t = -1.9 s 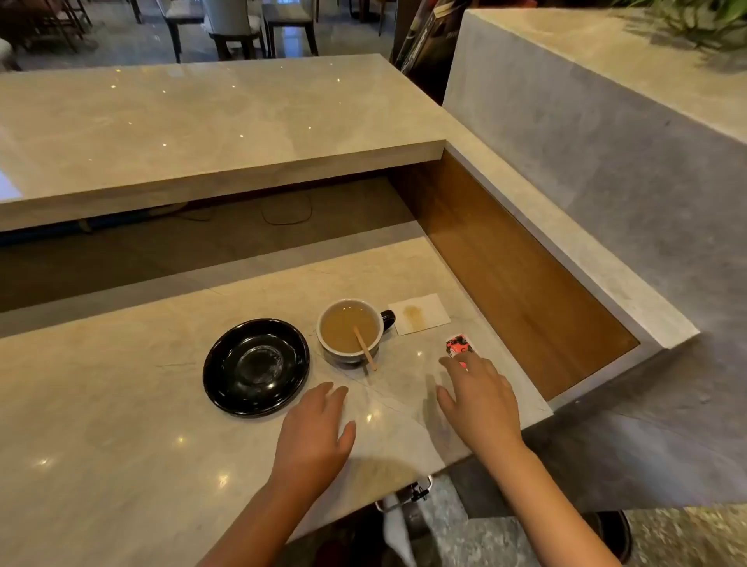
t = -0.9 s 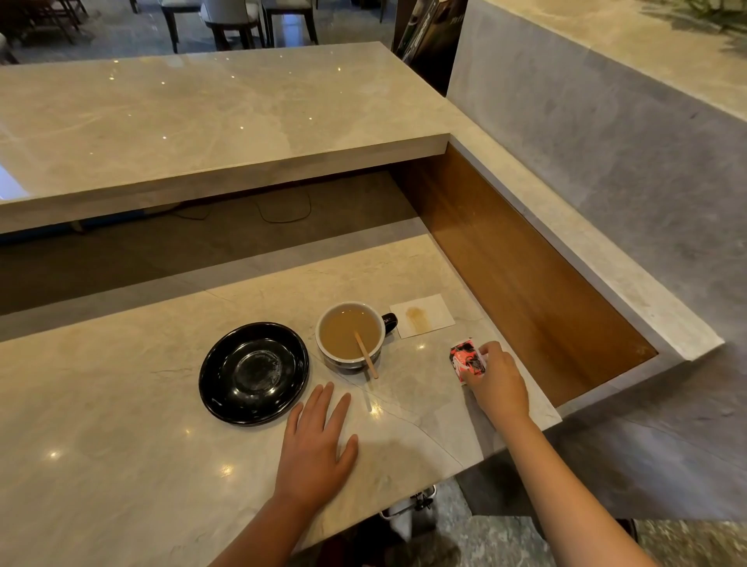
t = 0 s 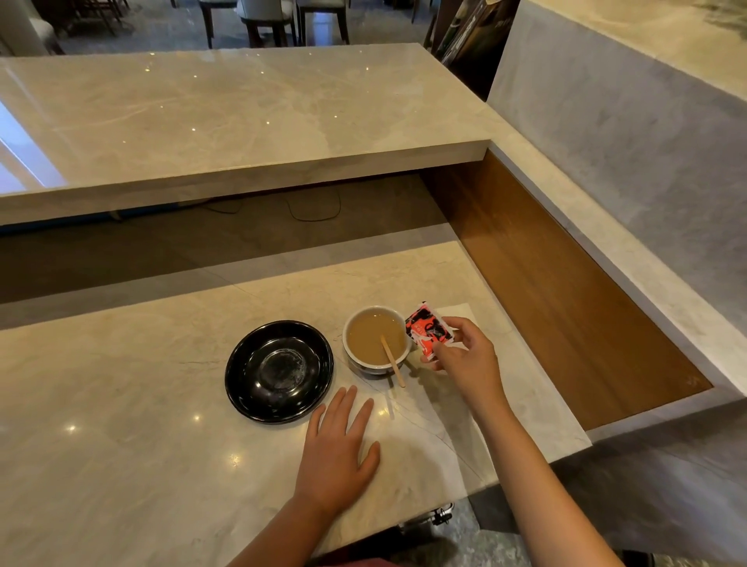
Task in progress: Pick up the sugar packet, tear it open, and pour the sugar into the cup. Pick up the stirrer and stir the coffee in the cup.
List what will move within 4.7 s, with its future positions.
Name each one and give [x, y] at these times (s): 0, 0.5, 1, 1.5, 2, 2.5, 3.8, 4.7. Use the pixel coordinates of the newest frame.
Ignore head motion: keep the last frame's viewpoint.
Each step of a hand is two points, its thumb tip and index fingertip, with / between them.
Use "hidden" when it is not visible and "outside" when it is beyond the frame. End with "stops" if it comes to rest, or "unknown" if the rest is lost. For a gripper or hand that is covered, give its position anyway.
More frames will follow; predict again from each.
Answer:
red and black sugar packet: [428, 331] [399, 316] [400, 315] [425, 320] [483, 335] [502, 373] stops
wooden stirrer: [392, 360] [392, 360] [392, 360] [392, 360] [392, 360] [392, 360] [386, 356] [411, 351]
right hand: [434, 343]/[435, 321] [419, 318]/[403, 295] [420, 317]/[409, 298] [433, 333]/[433, 329] [495, 352]/[490, 347] [516, 380]/[518, 377] [393, 373]/[388, 365] [422, 342]/[412, 342]

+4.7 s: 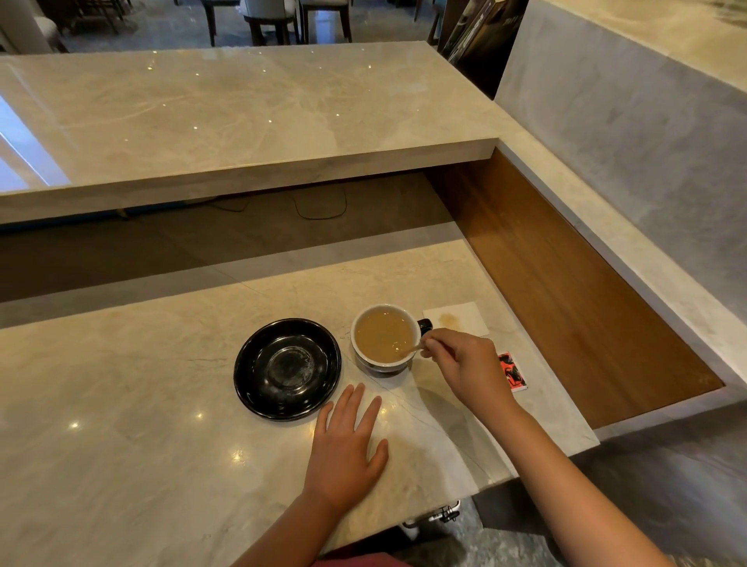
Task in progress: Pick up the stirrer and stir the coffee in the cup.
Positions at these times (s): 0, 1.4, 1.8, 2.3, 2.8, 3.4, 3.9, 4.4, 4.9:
wooden stirrer: [419, 348] [407, 325] [423, 332] [403, 331] [419, 325] [402, 335] [418, 327] [419, 347] [449, 342]
right hand: [430, 340]/[420, 340] [420, 322]/[408, 320] [433, 319]/[426, 328] [427, 321]/[413, 322] [430, 320]/[422, 323] [419, 323]/[405, 326] [430, 323]/[421, 328] [436, 334]/[423, 340] [491, 325]/[476, 328]

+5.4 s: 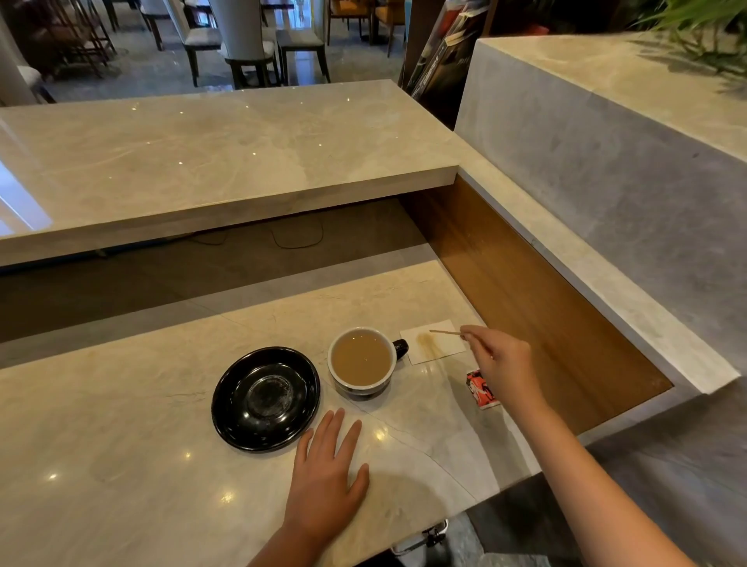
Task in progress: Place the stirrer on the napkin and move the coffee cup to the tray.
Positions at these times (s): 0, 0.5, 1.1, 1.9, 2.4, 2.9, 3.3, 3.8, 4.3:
wooden stirrer: [453, 333] [432, 357] [414, 374] stops
black coffee cup with white rim: [362, 362] [362, 362] [362, 362] [362, 362] [360, 364] [340, 362] [267, 378] [259, 388] [257, 391]
left hand: [364, 468]/[356, 427] [365, 465]/[357, 426] [363, 468]/[355, 426] [362, 471]/[355, 424] [355, 476]/[350, 426] [353, 478]/[348, 427] [343, 492]/[338, 439] stops
right hand: [469, 337]/[462, 325] [457, 405]/[444, 378] [435, 420]/[435, 406] [353, 400]/[342, 329] [356, 400]/[338, 333] [329, 398]/[317, 328] [265, 417]/[245, 341] [257, 421]/[239, 354] [255, 426]/[239, 357]

